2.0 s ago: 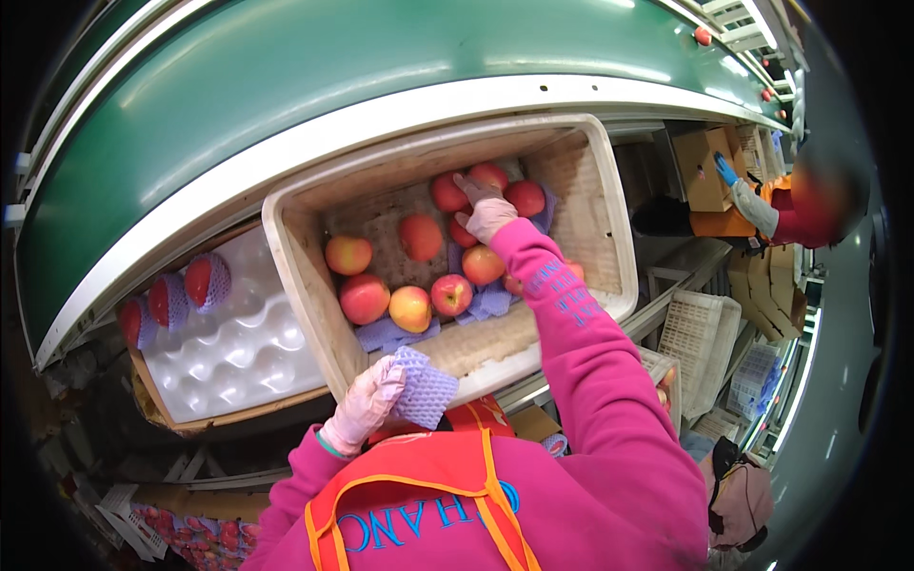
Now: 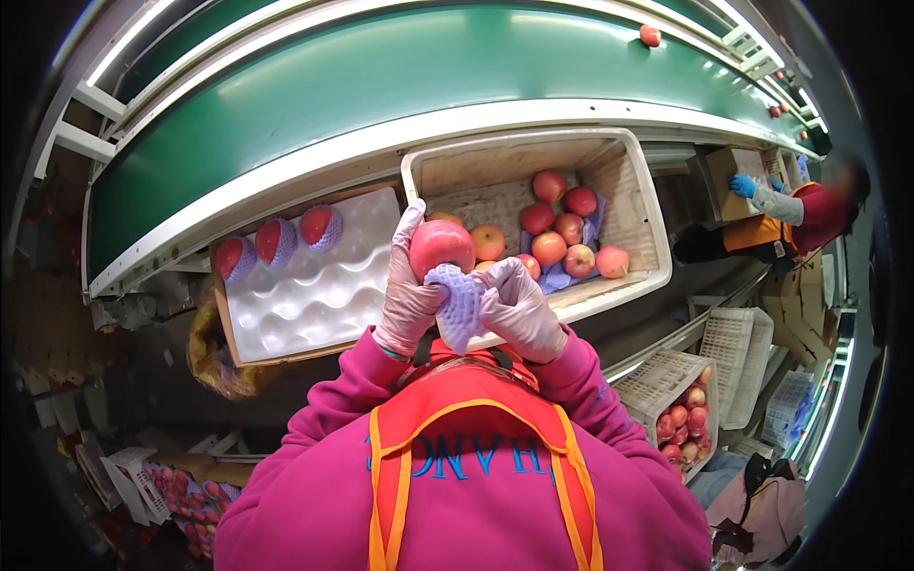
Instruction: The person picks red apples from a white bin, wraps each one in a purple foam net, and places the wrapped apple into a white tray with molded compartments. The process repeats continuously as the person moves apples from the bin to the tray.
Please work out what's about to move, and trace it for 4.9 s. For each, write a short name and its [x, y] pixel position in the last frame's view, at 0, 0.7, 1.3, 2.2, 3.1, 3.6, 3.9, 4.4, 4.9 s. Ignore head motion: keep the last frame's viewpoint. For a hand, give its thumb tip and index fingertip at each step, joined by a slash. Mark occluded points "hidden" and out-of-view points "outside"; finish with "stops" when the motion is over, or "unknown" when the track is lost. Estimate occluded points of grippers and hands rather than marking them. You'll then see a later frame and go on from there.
red apple: [440, 250] [462, 282] [416, 289] [396, 217] [373, 210] stops
purple foam net: [457, 304] [498, 307] [431, 273] [384, 227] stops
red apple: [650, 36] [650, 36] [650, 36] [650, 36] [335, 55] [471, 275] [454, 297] stops
purple foam net: hidden hidden hidden hidden hidden hidden [585, 224] [543, 248] [520, 285]
left hand: [458, 276]/[419, 208] [482, 315]/[487, 250] [397, 287]/[420, 256] [330, 301]/[339, 293] [301, 296]/[309, 284] [405, 259]/[409, 242] [413, 277]/[414, 262] [523, 235]/[521, 221] [522, 266]/[525, 241]
right hand: [483, 286]/[487, 277] [501, 214]/[477, 187] [426, 329]/[428, 223] [382, 221]/[382, 214] [379, 39]/[346, 73] [465, 292]/[482, 259] [556, 230]/[570, 225] [538, 259]/[531, 243] [524, 279]/[519, 264]

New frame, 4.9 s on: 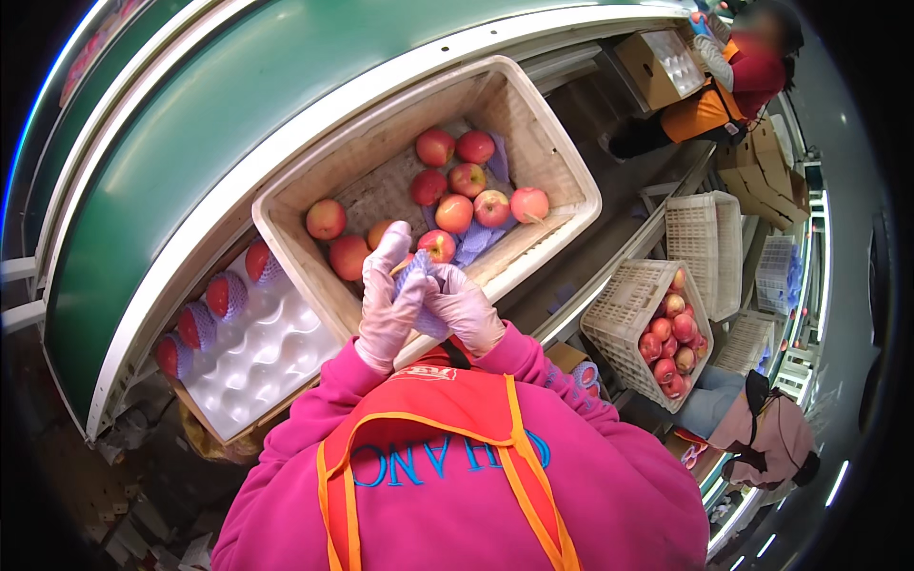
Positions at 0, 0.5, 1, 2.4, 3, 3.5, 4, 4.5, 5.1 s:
red apple: [474, 147] [474, 147] [474, 147] [464, 143] [352, 317] [253, 394] [283, 386] [273, 449] [235, 443]
purple foam net: [418, 293] [419, 316] [425, 308] [419, 269] [348, 385] [292, 430] [307, 402] [297, 455] [223, 428]
left hand: [412, 274]/[406, 243] [409, 295]/[394, 255] [395, 288]/[386, 275] [398, 281]/[399, 265] [353, 346]/[315, 291] [292, 384]/[229, 334] [269, 408]/[295, 343] [308, 454]/[277, 359] [253, 436]/[238, 378]
right hand: [420, 285]/[412, 265] [438, 308]/[419, 264] [418, 287]/[415, 278] [472, 169]/[456, 143] [353, 335]/[357, 257] [321, 400]/[321, 391] [293, 275]/[306, 310] [258, 303]/[256, 326] [287, 441]/[217, 377]

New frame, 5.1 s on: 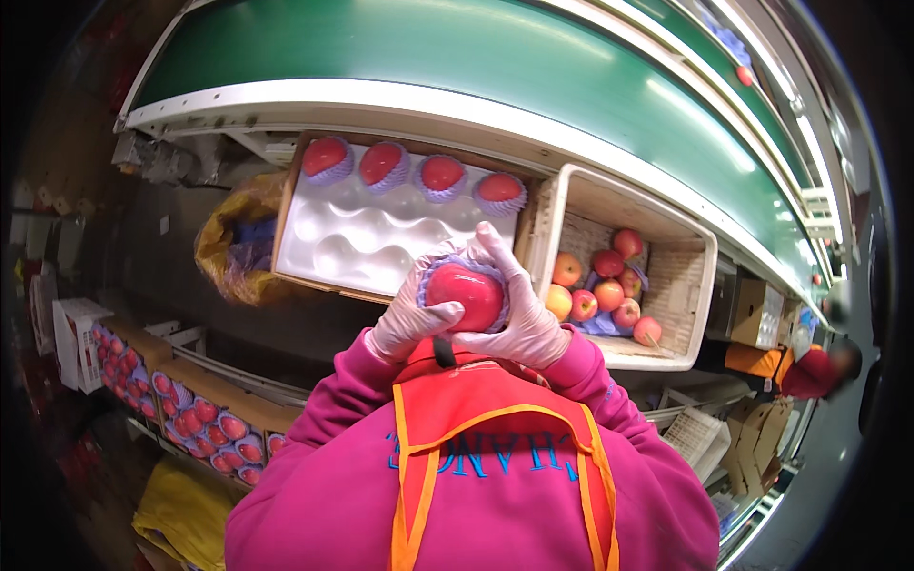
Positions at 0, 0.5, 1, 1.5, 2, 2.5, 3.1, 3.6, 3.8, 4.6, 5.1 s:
red apple: [464, 295] [354, 245] [349, 209] [350, 198] stops
purple foam net: [464, 271] [352, 230] [352, 227] [352, 216] [344, 210] stops
purple foam net: hidden hidden hidden hidden hidden [601, 328] [581, 332] [587, 311] [592, 343] [586, 340] [573, 322]
left hand: [460, 305]/[457, 246] [359, 240]/[344, 221] [324, 187]/[352, 199] [314, 194]/[338, 203] [306, 203]/[315, 204] [357, 240]/[365, 231] [472, 278]/[475, 274] [602, 309]/[606, 283] [607, 344]/[624, 304] [587, 310]/[586, 310] [564, 309]/[574, 298]
right hand: [459, 337]/[492, 230] [369, 263]/[394, 227] [348, 240]/[358, 215] [335, 240]/[360, 217] [401, 253]/[402, 220] [606, 299]/[601, 295] [585, 334]/[590, 331] [630, 334]/[633, 312] [605, 325]/[616, 312] [595, 313]/[592, 312] [579, 321]/[587, 318]

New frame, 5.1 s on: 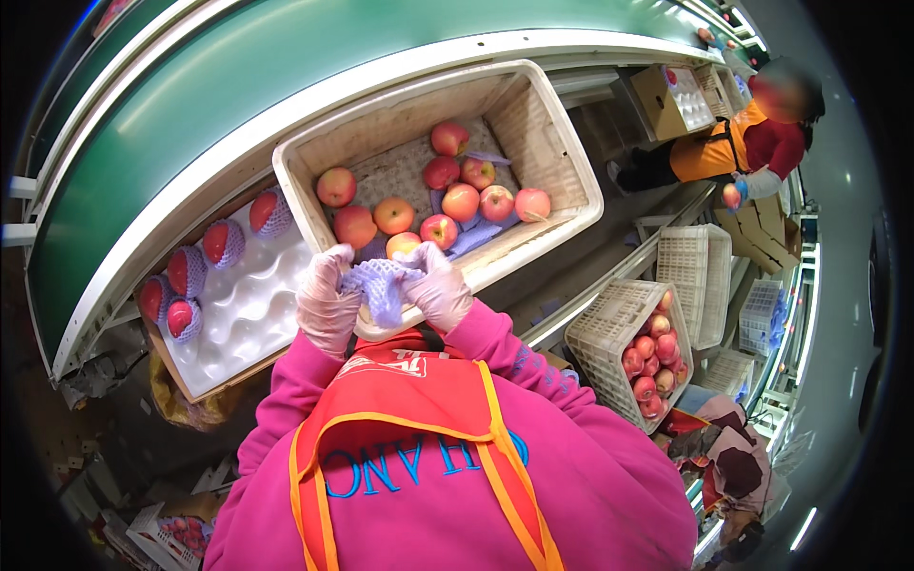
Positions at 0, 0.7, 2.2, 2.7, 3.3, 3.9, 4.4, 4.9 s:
purple foam net: [380, 285] [403, 306] [295, 334] [298, 352] [304, 370] [307, 370] [312, 358] [313, 344]
orange-red apple: [460, 201] [458, 206] [383, 244] [450, 200] [440, 179] stops
left hand: [361, 282]/[353, 268] [378, 292]/[398, 283] [284, 328]/[289, 301] [284, 343]/[284, 335] [290, 366]/[294, 361] [293, 363]/[297, 359] [299, 355]/[302, 345] [299, 344]/[301, 326]
right hand: [389, 277]/[399, 266] [458, 215]/[440, 201] [417, 205]/[373, 223] [441, 208]/[465, 184] [371, 257]/[347, 217] [388, 234]/[380, 212] [411, 181]/[389, 205] [418, 188]/[361, 187]

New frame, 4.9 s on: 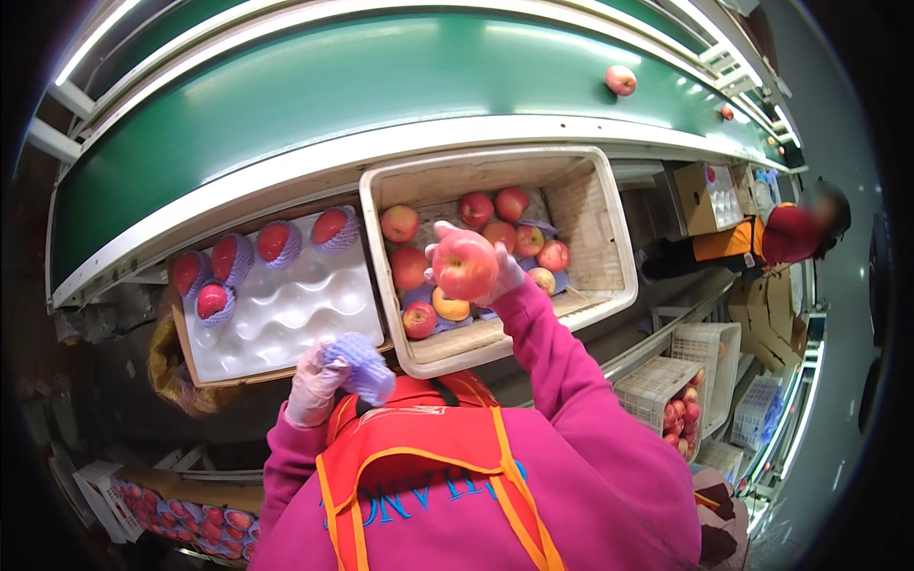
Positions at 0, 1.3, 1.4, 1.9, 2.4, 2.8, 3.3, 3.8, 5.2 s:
purple foam net: [360, 367] [341, 351] [337, 356] [348, 343] [453, 338] [438, 352] [399, 338] [399, 357] [404, 338]
orange-red apple: [464, 266] [443, 230] stops
red apple: [620, 80] [501, 56] [487, 61] [484, 140] [477, 260] [451, 297] [462, 266] stops
red apple: [476, 208] [476, 208] [476, 208] [476, 208] [476, 208] [476, 208] [476, 208] [476, 208] [415, 294]
left hand: [348, 363]/[351, 346] [330, 342]/[336, 338] [326, 346]/[331, 338] [332, 341]/[345, 329] [436, 327]/[448, 307] [428, 344]/[437, 327] [394, 326]/[399, 312] [398, 342]/[399, 336] [397, 325]/[384, 308]
right hand: [498, 248]/[440, 232] [493, 44]/[503, 40] [461, 59]/[471, 59] [494, 116]/[438, 137] [500, 258]/[462, 236] [441, 304]/[444, 269] [445, 272]/[466, 242] [541, 244]/[541, 245] [400, 331]/[431, 265]

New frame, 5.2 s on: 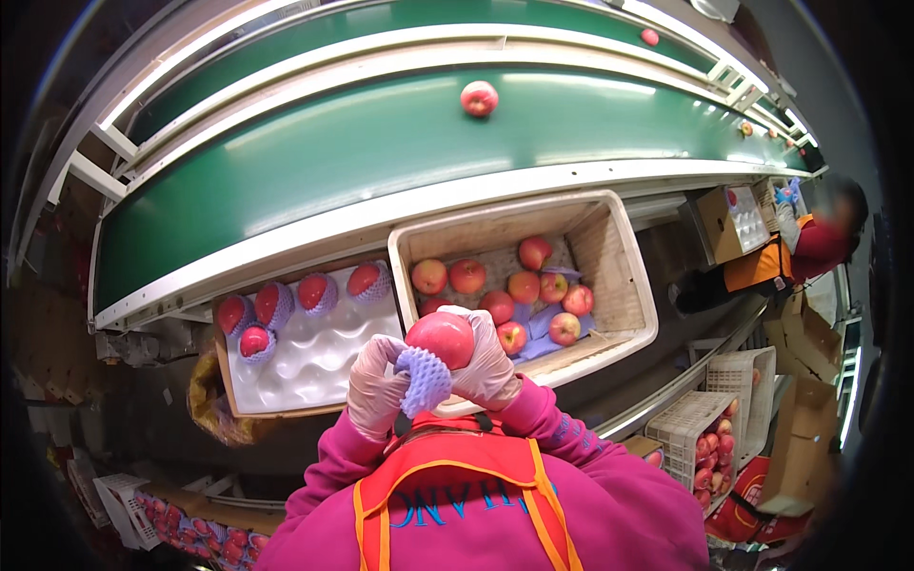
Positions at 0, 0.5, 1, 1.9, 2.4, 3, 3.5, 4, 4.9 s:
purple foam net: [424, 380] [312, 356] [294, 411] [382, 373] [383, 369] [400, 375] [411, 411] [359, 383] [309, 340]
red apple: [440, 341] [333, 332] [305, 395] [384, 349] [371, 330] [400, 348] [420, 377] [388, 394] [326, 322]
red apple: [478, 98] [478, 98] [334, 139] [530, 316] stops
left hand: [418, 369]/[406, 354] [302, 331]/[316, 301] [269, 398]/[287, 370] [377, 369]/[370, 312] [379, 357]/[321, 298] [361, 374]/[396, 329] [420, 426]/[357, 334] [363, 408]/[360, 367] [276, 419]/[284, 409]
right hand: [419, 373]/[447, 316] [425, 197]/[420, 191] [338, 129]/[342, 132] [475, 311]/[471, 302] [387, 362]/[386, 363] [409, 298]/[391, 311] [427, 356]/[397, 341] [380, 429]/[374, 345] [320, 341]/[305, 317]

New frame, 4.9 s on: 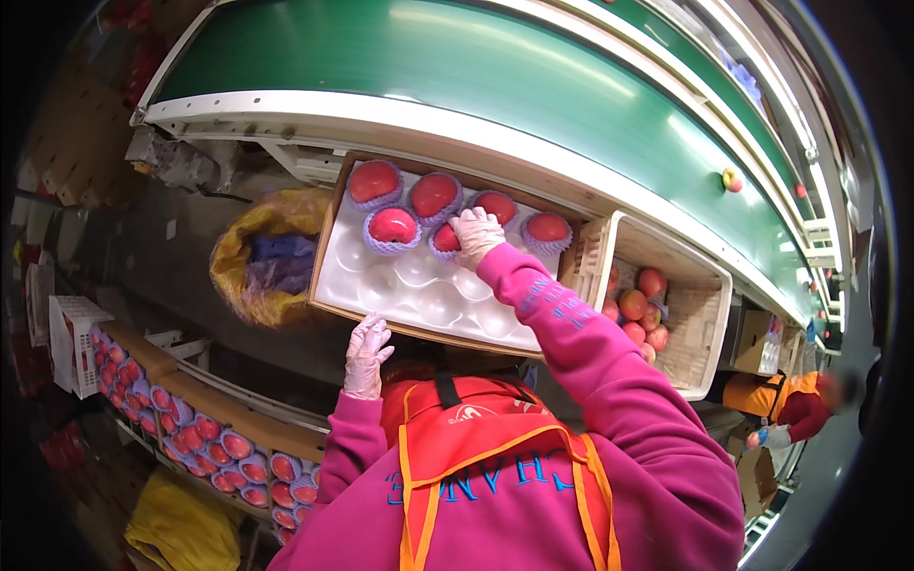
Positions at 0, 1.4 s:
left hand: [373, 326]/[375, 314] [405, 246]/[391, 208]
right hand: [457, 258]/[451, 225] [447, 240]/[426, 214]

